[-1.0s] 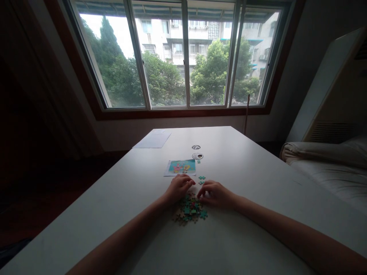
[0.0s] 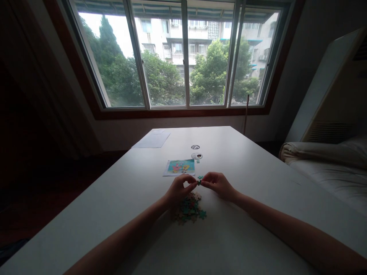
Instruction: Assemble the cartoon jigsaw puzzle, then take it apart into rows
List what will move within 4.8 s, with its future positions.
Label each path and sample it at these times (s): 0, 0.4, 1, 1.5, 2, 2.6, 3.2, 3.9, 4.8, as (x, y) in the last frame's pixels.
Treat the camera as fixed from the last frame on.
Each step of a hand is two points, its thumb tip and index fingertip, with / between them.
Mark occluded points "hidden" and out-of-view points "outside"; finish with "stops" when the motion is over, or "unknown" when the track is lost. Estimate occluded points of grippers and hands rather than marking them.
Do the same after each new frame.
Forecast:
green puzzle piece: (199, 183) (198, 182) (211, 166) (207, 175) (209, 183) stops
pink and green puzzle piece: hidden hidden hidden hidden hidden hidden (196, 208) (210, 170) (201, 182)
pile of puzzle pieces: (189, 209) (189, 209) (189, 209) (189, 209) (189, 209) (189, 209) (189, 209) (193, 215) (194, 219)
left hand: (197, 183)/(197, 185) (196, 182)/(195, 186) (192, 183)/(192, 185) (191, 182)/(191, 185) (191, 182)/(191, 185) (192, 182)/(191, 185) (192, 182)/(192, 185) (202, 203)/(205, 202) (198, 183)/(198, 187)
right hand: (201, 183)/(203, 184) (203, 184)/(203, 184) (216, 168)/(215, 169) (212, 175)/(211, 176) (213, 183)/(214, 184) (214, 184)/(213, 184) (197, 210)/(198, 206) (211, 173)/(213, 172) (204, 182)/(202, 181)

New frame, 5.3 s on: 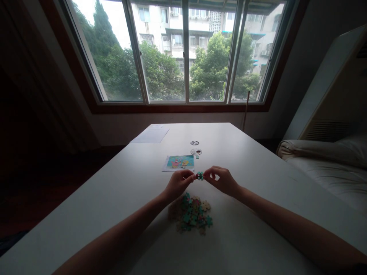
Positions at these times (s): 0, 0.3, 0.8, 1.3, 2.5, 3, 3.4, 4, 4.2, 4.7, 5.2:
pink and green puzzle piece: (200, 176) (200, 175) (215, 168) (220, 178) hidden (218, 182) stops
teal puzzle piece: hidden hidden hidden hidden hidden hidden hidden hidden (210, 214) (203, 209) (203, 205)
left hand: (196, 176)/(195, 180) (197, 176)/(197, 181) (187, 184)/(187, 188) (183, 189)/(183, 193) (183, 192)/(183, 196) (182, 193)/(182, 197) (184, 195)/(184, 200) (192, 206)/(191, 213) (193, 207)/(193, 213) (199, 210)/(197, 217) (201, 208)/(199, 214)
right hand: (206, 177)/(205, 177) (206, 177)/(205, 177) (222, 170)/(221, 170) (225, 179)/(224, 179) (214, 190)/(208, 184) (222, 184)/(216, 183) (219, 191)/(216, 191) (215, 229)/(212, 219) (213, 223)/(213, 216) (205, 211)/(207, 208) (209, 207)/(208, 205)

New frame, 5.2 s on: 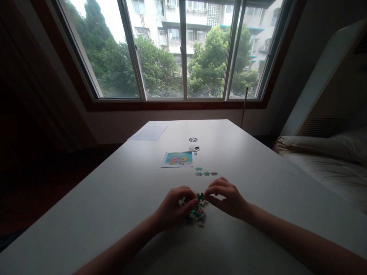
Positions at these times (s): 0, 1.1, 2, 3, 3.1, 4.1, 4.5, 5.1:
teal puzzle piece: (201, 197) (214, 172) (205, 170) stops
green puzzle piece: hidden hidden hidden (202, 196) (202, 195) (198, 193) (204, 185) (216, 169)
left hand: (199, 200)/(196, 206) (183, 187)/(181, 192) (182, 187)/(181, 192) (184, 188)/(183, 193) (186, 190)/(185, 195) (194, 194)/(192, 201) (189, 191)/(188, 196) (183, 185)/(181, 190)
right hand: (207, 199)/(206, 198) (219, 174)/(218, 174) (208, 167)/(207, 168) (207, 196)/(206, 198) (206, 195)/(205, 198) (205, 195)/(205, 195) (212, 185)/(211, 186) (222, 172)/(221, 172)

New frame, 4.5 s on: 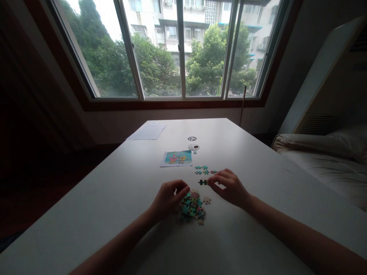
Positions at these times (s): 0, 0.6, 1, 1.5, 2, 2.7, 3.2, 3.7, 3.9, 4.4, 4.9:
green puzzle piece: (203, 182) (215, 166) (214, 164) (214, 168) stops
yellow multicolored puzzle piece: (207, 201) (207, 201) (207, 201) (207, 201) (207, 201) (207, 201) (204, 192) (198, 192) (197, 192) (210, 175) (214, 170)
left hand: (189, 188)/(187, 194) (182, 183)/(180, 188) (183, 183)/(181, 188) (183, 183)/(182, 188) (183, 183)/(181, 188) (182, 183)/(181, 188) (188, 189)/(187, 194) (194, 191)/(194, 197) (194, 192)/(193, 198) (184, 184)/(182, 189) (181, 183)/(180, 187)
right hand: (211, 183)/(210, 183) (221, 169)/(220, 170) (219, 166)/(219, 166) (218, 168)/(218, 169) (217, 169)/(213, 168) (212, 210)/(207, 200) (207, 191)/(208, 194) (204, 192)/(204, 192) (203, 195)/(204, 193) (216, 176)/(215, 176) (220, 171)/(219, 171)

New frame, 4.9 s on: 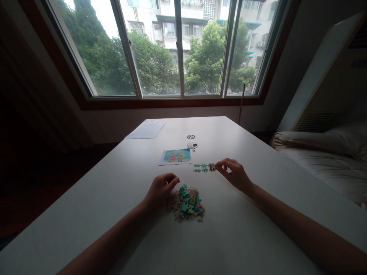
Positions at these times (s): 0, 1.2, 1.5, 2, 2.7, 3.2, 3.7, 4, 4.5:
yellow multicolored puzzle piece: (212, 167) (220, 168) stops
pink puzzle piece: hidden hidden hidden (194, 189) (193, 191) (194, 182) (193, 183) (193, 183) (200, 174)
left hand: (179, 179)/(178, 184) (179, 179)/(178, 184) (179, 179)/(178, 185) (180, 179)/(179, 186) (181, 179)/(179, 185) (187, 186)/(189, 184) (189, 186)/(191, 185) (189, 186)/(191, 185) (180, 179)/(181, 181)
right hand: (218, 168)/(217, 168) (224, 168)/(223, 169) (221, 167)/(219, 167) (196, 194)/(193, 191) (197, 193)/(196, 193) (200, 182)/(200, 183) (200, 184)/(199, 184) (200, 183)/(199, 183) (205, 174)/(204, 175)

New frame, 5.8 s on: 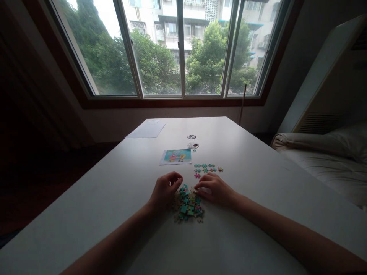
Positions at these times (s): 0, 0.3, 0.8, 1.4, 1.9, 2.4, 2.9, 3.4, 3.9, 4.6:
pink and teal puzzle piece: (194, 190) (195, 181) (192, 183) (204, 173) stops
green and yellow puzzle piece: hidden hidden hidden hidden hidden hidden hidden (198, 194) (201, 184) (195, 183)
left hand: (182, 179)/(182, 182) (188, 185)/(189, 187) (189, 185)/(190, 187) (183, 182)/(184, 184) (180, 180)/(180, 182) (180, 180)/(180, 182) (180, 180)/(181, 182) (181, 180)/(182, 182) (187, 184)/(188, 187) (194, 183)/(192, 188)
right hand: (198, 193)/(195, 191) (198, 181)/(197, 182) (197, 185)/(197, 183) (209, 176)/(208, 175) (210, 177)/(210, 178) (208, 180)/(204, 179) (205, 183)/(199, 180) (201, 195)/(200, 192) (203, 180)/(204, 185) (197, 192)/(204, 187)

